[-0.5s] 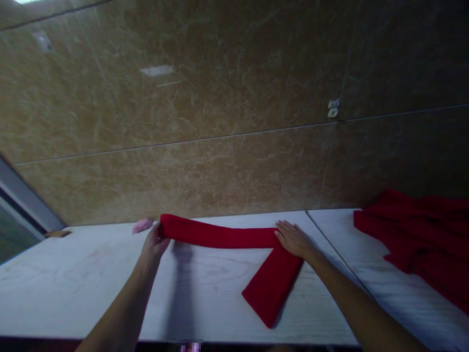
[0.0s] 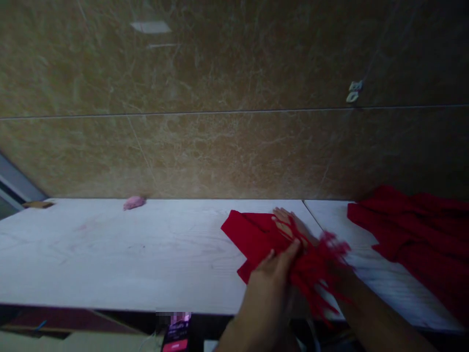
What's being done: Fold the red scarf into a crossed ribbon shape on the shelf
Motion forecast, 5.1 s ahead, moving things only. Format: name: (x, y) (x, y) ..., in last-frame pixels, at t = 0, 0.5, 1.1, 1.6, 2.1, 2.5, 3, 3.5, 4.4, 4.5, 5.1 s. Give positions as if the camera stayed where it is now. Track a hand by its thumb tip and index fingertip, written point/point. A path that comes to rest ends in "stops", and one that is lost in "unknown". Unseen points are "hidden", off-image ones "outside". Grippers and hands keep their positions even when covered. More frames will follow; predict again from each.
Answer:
red fringed scarf: (262, 240) (270, 269) (267, 261) (264, 257) (267, 253) (264, 254) (263, 254) (261, 253) (258, 253) (259, 253) (253, 247)
left hand: (286, 284)/(294, 248) (259, 240)/(269, 234) (251, 218)/(243, 227) (249, 213)/(242, 224) (261, 219)/(248, 228) (258, 224)/(245, 232) (260, 223)/(244, 231) (244, 213)/(234, 221) (238, 204)/(238, 204) (230, 191)/(234, 191) (239, 221)/(241, 211)
right hand: (272, 219)/(270, 212) (273, 219)/(271, 212) (265, 225)/(272, 232) (271, 220)/(275, 226) (272, 263)/(279, 263) (274, 270)/(273, 268) (277, 278)/(272, 278) (267, 266)/(266, 271) (269, 269)/(272, 275) (279, 251)/(282, 259) (267, 218)/(270, 210)

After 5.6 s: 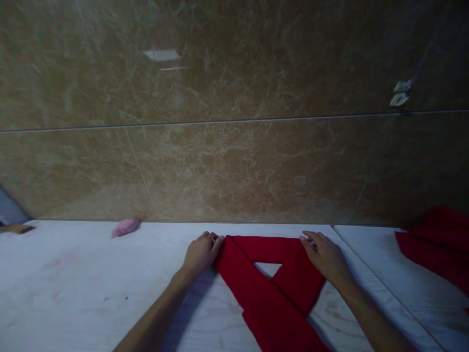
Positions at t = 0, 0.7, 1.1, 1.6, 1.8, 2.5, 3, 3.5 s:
left hand: (221, 236)/(220, 241) (223, 237)/(220, 247) (231, 240)/(236, 245) (230, 239)/(233, 245) (229, 239)/(233, 245) (229, 240)/(233, 245) (231, 240)/(233, 245) (225, 234)/(228, 235)
right hand: (302, 236)/(299, 234) (301, 238)/(299, 243) (297, 238)/(291, 238) (295, 240)/(292, 243) (295, 240)/(292, 241) stops

